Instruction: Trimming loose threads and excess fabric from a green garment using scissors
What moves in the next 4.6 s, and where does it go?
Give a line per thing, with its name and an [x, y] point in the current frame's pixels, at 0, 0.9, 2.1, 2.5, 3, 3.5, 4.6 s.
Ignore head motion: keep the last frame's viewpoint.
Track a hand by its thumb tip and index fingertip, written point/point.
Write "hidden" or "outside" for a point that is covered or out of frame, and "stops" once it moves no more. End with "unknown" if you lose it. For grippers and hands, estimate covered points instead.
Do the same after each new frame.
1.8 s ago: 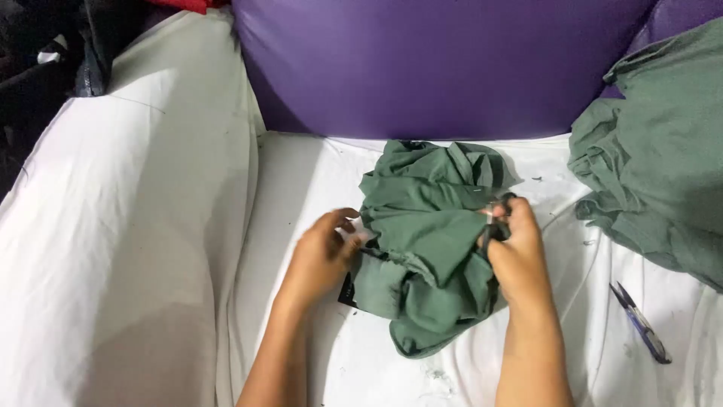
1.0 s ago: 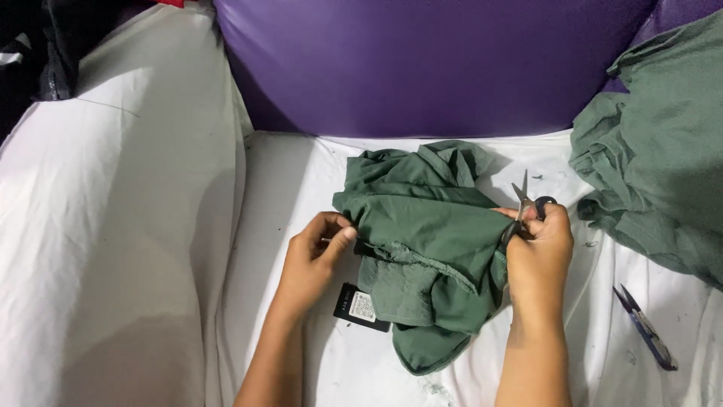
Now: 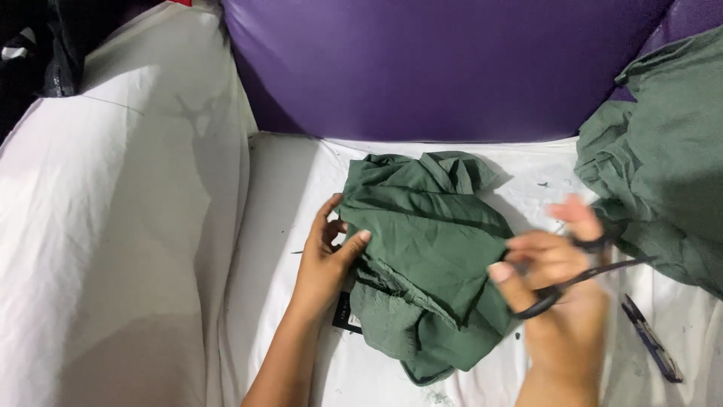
green garment with black tag: [425, 258] [410, 260] [429, 256] [420, 260] [405, 258] [400, 266] [411, 257]
black-handled scissors: [587, 271] [440, 231] [487, 234] [452, 242] [509, 216] [506, 247] [555, 221]
left hand: [367, 235]/[343, 196] [249, 215]/[265, 214] [414, 280]/[408, 234] [387, 270]/[399, 245] [341, 227]/[342, 202] [331, 223]/[301, 191] [352, 240]/[354, 215]
right hand: [497, 266]/[527, 306] [416, 249]/[438, 217] [440, 249]/[474, 231] [438, 262]/[466, 232] [479, 228]/[496, 217] [450, 265]/[492, 234] [522, 225]/[571, 214]

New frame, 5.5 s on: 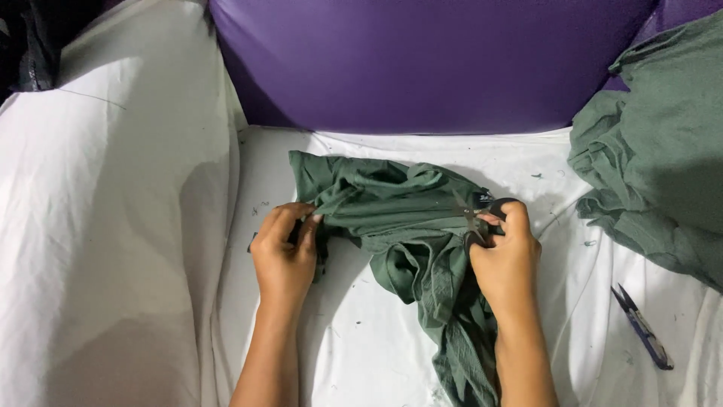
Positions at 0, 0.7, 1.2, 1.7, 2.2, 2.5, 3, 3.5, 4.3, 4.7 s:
green garment with black tag: [416, 233] [407, 234] [411, 230] [414, 246] [414, 246] [419, 242] [417, 243] [417, 246] [413, 249] [419, 238]
black-handled scissors: [476, 216] [504, 241] [445, 235] [500, 213] [494, 218] [488, 221] [501, 220] [491, 224] [498, 227] [486, 232]
left hand: [314, 214]/[314, 209] [345, 234]/[342, 227] [397, 298]/[407, 259] [340, 279]/[353, 228] [376, 258]/[378, 221] [420, 267]/[412, 258] [419, 284]/[424, 280] [395, 259]/[400, 262] [243, 276]/[297, 310] [436, 284]/[436, 281]
right hand: [474, 238]/[493, 216] [437, 256]/[457, 205] [415, 250]/[442, 223] [466, 215]/[494, 213] [445, 219]/[476, 211] [454, 229]/[477, 219] [459, 226]/[464, 207] [449, 243]/[459, 214] [455, 243]/[457, 215] [444, 245]/[463, 231]

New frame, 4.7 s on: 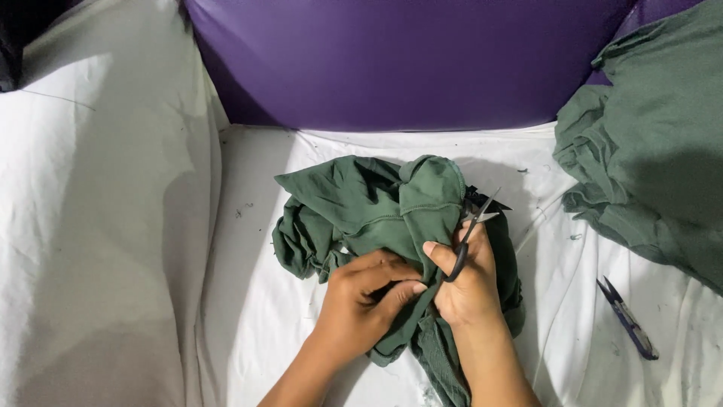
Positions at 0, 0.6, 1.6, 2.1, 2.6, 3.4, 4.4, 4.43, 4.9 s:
black-handled scissors: [471, 230] [512, 217] [455, 228] [472, 225] [563, 222] [525, 218] [527, 224] [515, 227] [505, 230]
left hand: [422, 283]/[422, 281] [312, 243]/[286, 211] [347, 250]/[343, 228] [352, 254]/[354, 260] [330, 232]/[308, 188] [337, 214]/[318, 195] [296, 210]/[311, 210] [296, 211]/[309, 209] [305, 239]/[285, 213]
right hand: [430, 243]/[449, 229] [465, 218]/[498, 201] [421, 239]/[445, 227] [433, 228]/[459, 220] [518, 220]/[536, 210] [488, 225]/[512, 209] [488, 215]/[521, 208] [468, 231]/[506, 210] [459, 254]/[469, 211]

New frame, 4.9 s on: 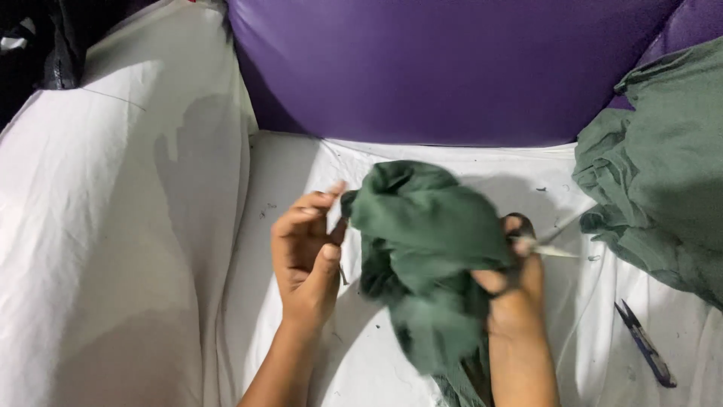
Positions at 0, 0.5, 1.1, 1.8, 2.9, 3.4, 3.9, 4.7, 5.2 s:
green garment with black tag: [429, 258] [429, 281] [387, 274] [393, 271] [396, 274] [386, 277] [401, 274] [402, 277] [408, 241]
black-handled scissors: [525, 249] [539, 239] [512, 256] [501, 237] [444, 228] [433, 259] [502, 227] [470, 242] [489, 210]
left hand: [333, 244]/[316, 218] [375, 251]/[377, 229] [289, 205]/[288, 198] [317, 234]/[313, 222] [358, 240]/[357, 263] [339, 230]/[353, 245] [349, 230]/[363, 239] [352, 282]/[351, 275] [356, 248]/[366, 213]
right hand: [477, 269]/[489, 227] [500, 232]/[543, 223] [461, 255]/[503, 234] [464, 252]/[486, 230] [410, 233]/[440, 218] [427, 276]/[437, 249] [466, 231]/[497, 217] [444, 264]/[473, 235] [451, 217]/[490, 194]

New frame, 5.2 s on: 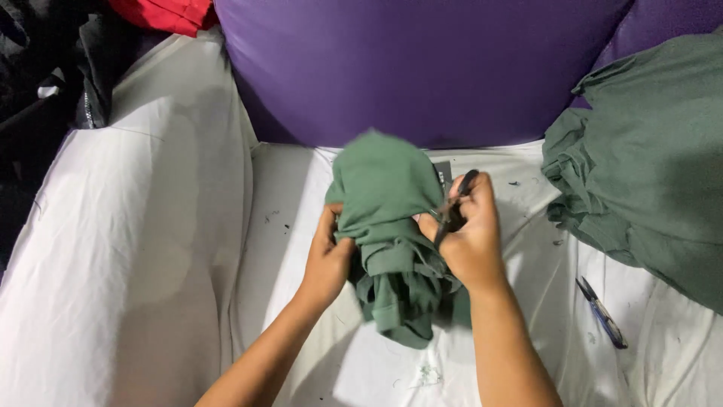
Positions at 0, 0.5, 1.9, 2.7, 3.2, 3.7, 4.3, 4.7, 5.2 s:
green garment with black tag: [390, 235] [377, 254] [368, 246] [374, 249] [374, 248] [369, 247] stops
black-handled scissors: [452, 207] [409, 225] [463, 228] [494, 216] [511, 213] [465, 206] [455, 199] [481, 199] [497, 269]
left hand: [348, 243]/[354, 213] [333, 240]/[320, 205] [380, 288]/[383, 284] [288, 263]/[287, 269] [275, 243]/[273, 226] [385, 288]/[370, 241] [360, 281]/[364, 241] [360, 280]/[361, 241] [359, 273]/[359, 248]
right hand: [423, 214]/[452, 194] [393, 247]/[420, 220] [435, 247]/[455, 200] [469, 218]/[499, 199] [481, 209]/[505, 209] [453, 216]/[473, 204] [448, 209]/[475, 195] [467, 209]/[487, 200] [502, 269]/[479, 274]

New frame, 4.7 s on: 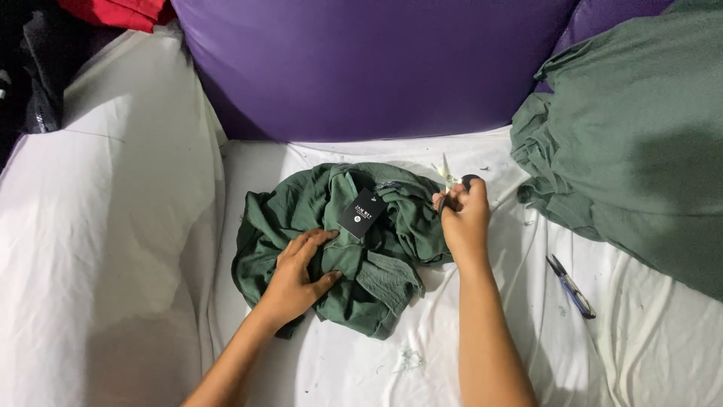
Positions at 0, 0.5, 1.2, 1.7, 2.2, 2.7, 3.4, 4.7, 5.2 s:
green garment with black tag: [345, 243] [343, 245] [335, 232] [341, 240] [345, 233] [350, 234] [348, 224] [343, 235] [343, 235]
black-handled scissors: [451, 185] [464, 251] [565, 170] [430, 223] [373, 236] [412, 270] [330, 248] [413, 280] [411, 250]
left hand: [336, 273]/[335, 234] [335, 266]/[333, 241] [161, 212]/[147, 214] [301, 264]/[284, 237] [304, 263]/[303, 255] [309, 256]/[312, 238] [325, 250]/[323, 249] [357, 332]/[357, 293] outside
right hand: [438, 196]/[456, 186] [468, 251]/[448, 258] [529, 161]/[564, 157] [404, 233]/[423, 214] [356, 244]/[376, 227] [416, 292]/[420, 263] [337, 254]/[343, 230] [396, 295]/[410, 273] [386, 260]/[398, 254]

